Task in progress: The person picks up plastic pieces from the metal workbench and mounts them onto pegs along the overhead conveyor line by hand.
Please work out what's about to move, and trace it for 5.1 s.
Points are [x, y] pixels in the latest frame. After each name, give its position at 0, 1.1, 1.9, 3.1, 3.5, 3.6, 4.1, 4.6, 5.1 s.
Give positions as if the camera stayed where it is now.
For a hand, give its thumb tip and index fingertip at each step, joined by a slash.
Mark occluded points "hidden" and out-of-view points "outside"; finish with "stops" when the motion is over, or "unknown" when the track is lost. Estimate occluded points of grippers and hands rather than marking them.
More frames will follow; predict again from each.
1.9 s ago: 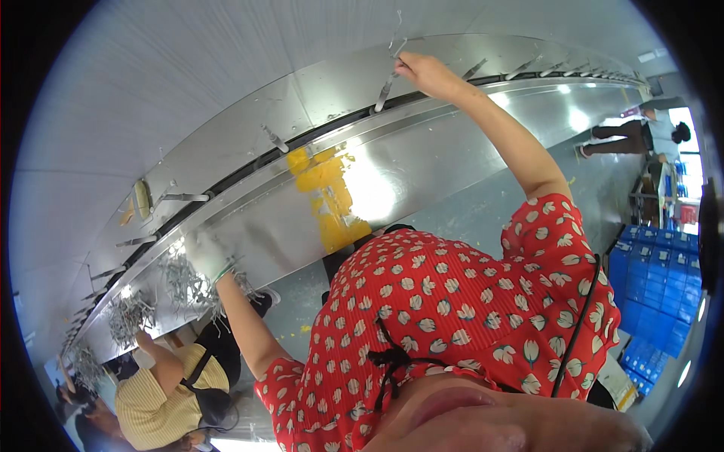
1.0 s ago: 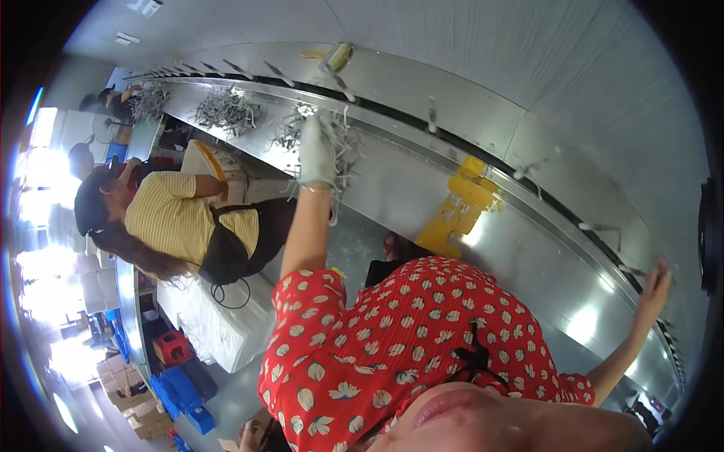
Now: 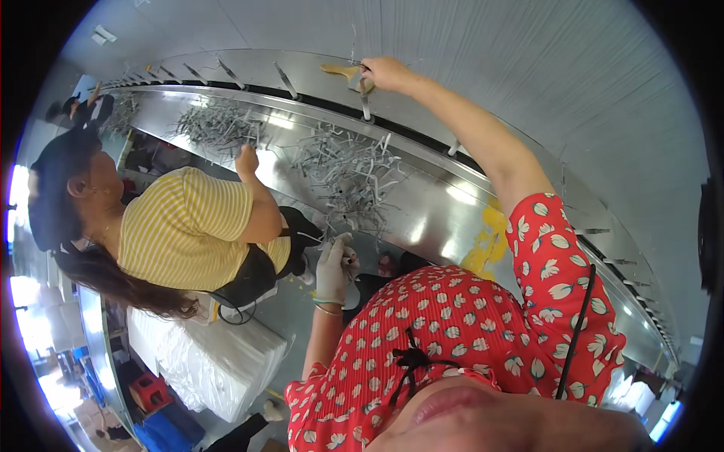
gray branched plastic piece: [343, 253] [451, 209] [416, 74] hidden hidden hidden hidden hidden hidden
small gray plastic piece: hidden hidden hidden [451, 210] [443, 236] [443, 236] [454, 234] [399, 65] [443, 100]
left hand: [339, 241]/[350, 237] [463, 220]/[470, 213] [337, 157]/[335, 158] [441, 218]/[444, 216] [356, 161]/[353, 162] [345, 157]/[344, 156] [318, 136]/[317, 131] [354, 167]/[359, 169] [383, 195]/[387, 194]
right hand: [361, 74]/[365, 72] [493, 220]/[488, 202] [415, 83]/[416, 78] [458, 215]/[452, 206] [446, 237]/[443, 241] [446, 239]/[444, 241] [460, 235]/[455, 234] [401, 73]/[397, 67] [448, 106]/[448, 104]

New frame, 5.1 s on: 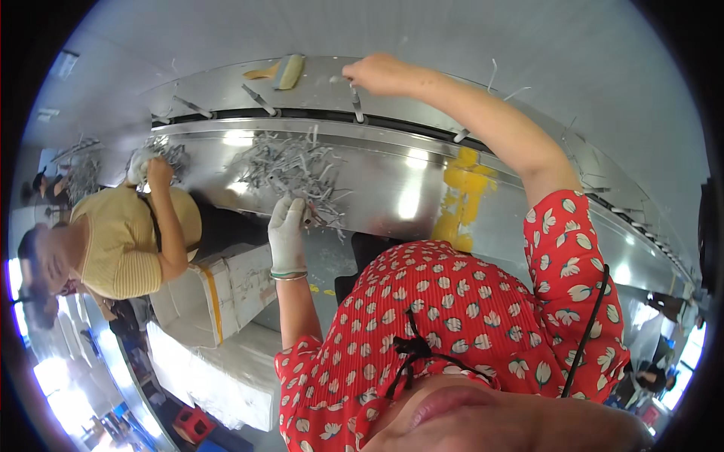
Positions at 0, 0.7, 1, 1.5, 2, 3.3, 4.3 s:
gray branched plastic piece: hidden [366, 204] [379, 193] [403, 183] [268, 122] hidden hidden
gray branched plastic piece: hidden hidden hidden hidden hidden [237, 160] [489, 108]
left hand: [301, 201]/[306, 198] [359, 206]/[362, 197] [269, 158]/[261, 157] [340, 159]/[335, 151] [310, 141]/[304, 136] [260, 164]/[254, 149] [378, 173]/[390, 160]
right hand: [351, 84]/[352, 81] [372, 216]/[371, 207] [368, 201]/[371, 194] [406, 204]/[410, 201] [280, 116]/[292, 107] [339, 74]/[340, 69] [445, 125]/[446, 120]

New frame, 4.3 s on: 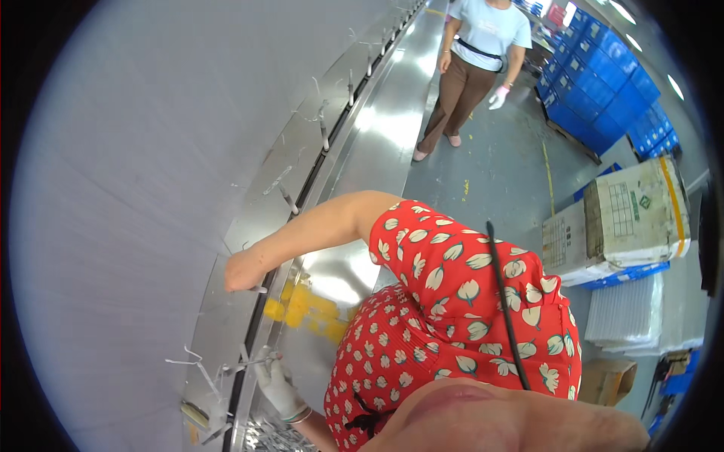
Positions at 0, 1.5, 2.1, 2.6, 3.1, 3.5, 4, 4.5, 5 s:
small gray plastic piece: hidden [213, 395] [229, 324] hidden hidden hidden hidden hidden hidden
gray branched plastic piece: hidden hidden hidden hidden [276, 408] [266, 399] [201, 348] [227, 311] hidden
gray branched plastic piece: hidden hidden hidden hidden hidden hidden [288, 415] [289, 428] [293, 437]
left hand: [283, 370]/[274, 356] [284, 434]/[286, 436] [279, 432]/[279, 433] outside/[266, 450] [289, 407]/[274, 408] [343, 414]/[336, 419] [317, 405]/[319, 408] [315, 425]/[313, 426] [307, 435]/[300, 435]
right hand: [246, 301]/[243, 298] [223, 393]/[218, 388] [239, 316]/[238, 315] [282, 305]/[274, 309] [285, 403]/[278, 403] [276, 395]/[273, 387] [213, 356]/[215, 348] [235, 313]/[233, 312] [264, 257]/[260, 256]

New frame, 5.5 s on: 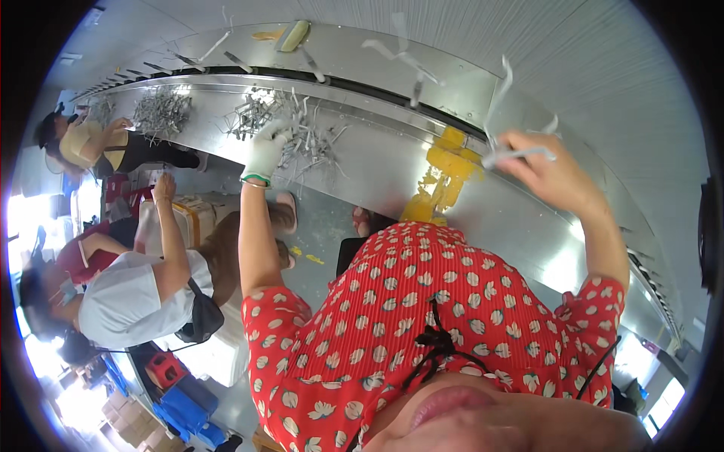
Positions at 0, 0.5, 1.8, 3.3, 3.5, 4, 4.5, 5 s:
gray branched plastic piece: [509, 151] [436, 50] hidden hidden hidden hidden hidden hidden
gray branched plastic piece: hidden [312, 119] [339, 40] hidden hidden hidden hidden hidden
gray branched plastic piece: hidden hidden hidden [390, 142] [418, 147] [430, 82] [408, 46] [353, 25]
left hand: [287, 136]/[287, 124] [303, 137]/[304, 127] [302, 126]/[302, 125] [400, 167]/[408, 165] [419, 168]/[426, 165] [324, 134]/[327, 128] [326, 120]/[321, 116] [284, 55]/[264, 59]
right hand: [505, 154]/[498, 139] [438, 62]/[440, 61] [352, 53]/[354, 48] [501, 120]/[502, 120] [522, 141]/[523, 135] [399, 105]/[395, 99] [414, 55]/[417, 51] [349, 37]/[352, 35]

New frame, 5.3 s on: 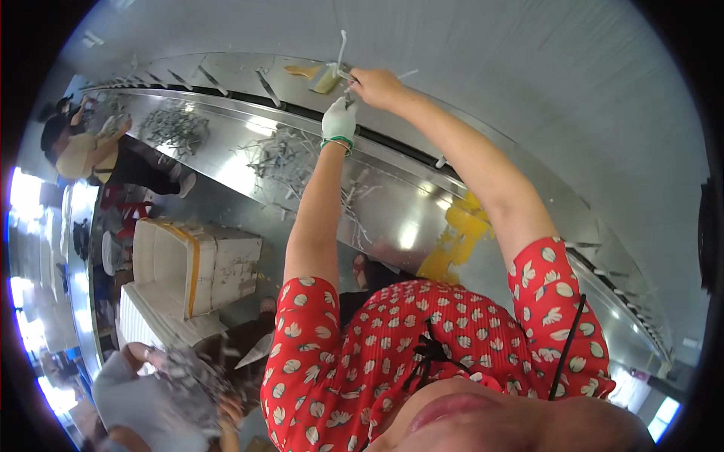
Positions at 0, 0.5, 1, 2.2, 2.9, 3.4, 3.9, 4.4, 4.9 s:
gray branched plastic piece: [351, 77] [425, 122] hidden hidden hidden hidden hidden hidden hidden
gray branched plastic piece: hidden hidden hidden hidden hidden [408, 189] [439, 161] [456, 118] [503, 163]
left hand: [353, 104]/[350, 104] [423, 147]/[422, 140] [425, 226]/[425, 213] [356, 231]/[361, 224] [324, 211]/[324, 210] [320, 183]/[322, 184] [310, 157]/[305, 158] [299, 155]/[295, 154] [296, 134]/[291, 129]
right hand: [351, 88]/[354, 83] [426, 128]/[427, 124] [500, 198]/[494, 187] [378, 249]/[379, 246] [387, 229]/[386, 224] [408, 186]/[403, 193] [441, 164]/[433, 160] [456, 127]/[456, 124] [507, 168]/[503, 163]

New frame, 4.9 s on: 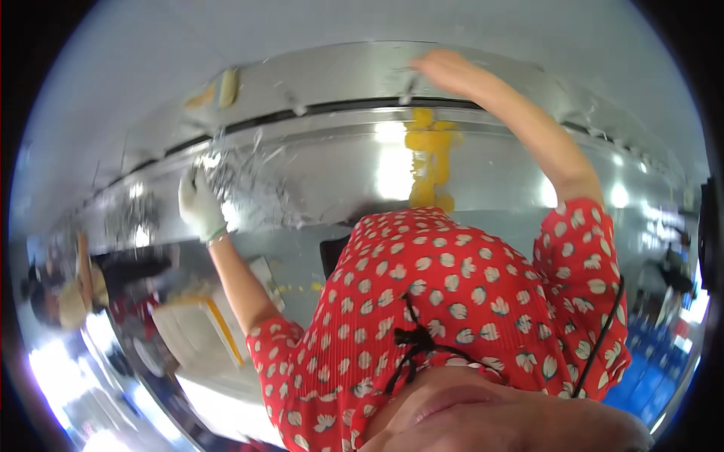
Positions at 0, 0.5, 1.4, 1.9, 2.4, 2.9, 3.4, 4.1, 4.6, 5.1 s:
small gray plastic piece: hidden [279, 178] [330, 182] [235, 66] [312, 61] hidden hidden hidden hidden hidden
small gray plastic piece: hidden hidden hidden hidden hidden hidden [358, 189] [309, 98] hidden hidden
left hand: [198, 173]/[194, 171] [274, 179]/[270, 172] [311, 192]/[310, 180] [305, 170]/[302, 162] [244, 175]/[248, 168] [282, 175]/[291, 176] [256, 171]/[251, 166] [191, 187]/[195, 179] [247, 178]/[254, 174] [312, 158]/[320, 149]
right hand: [423, 71]/[417, 68] [301, 196]/[289, 178] [338, 189]/[333, 177] [234, 73]/[239, 69] [316, 68]/[318, 66] [338, 157]/[339, 144] [363, 200]/[370, 192] [321, 109]/[319, 101] [375, 70]/[377, 65] [427, 84]/[430, 82]

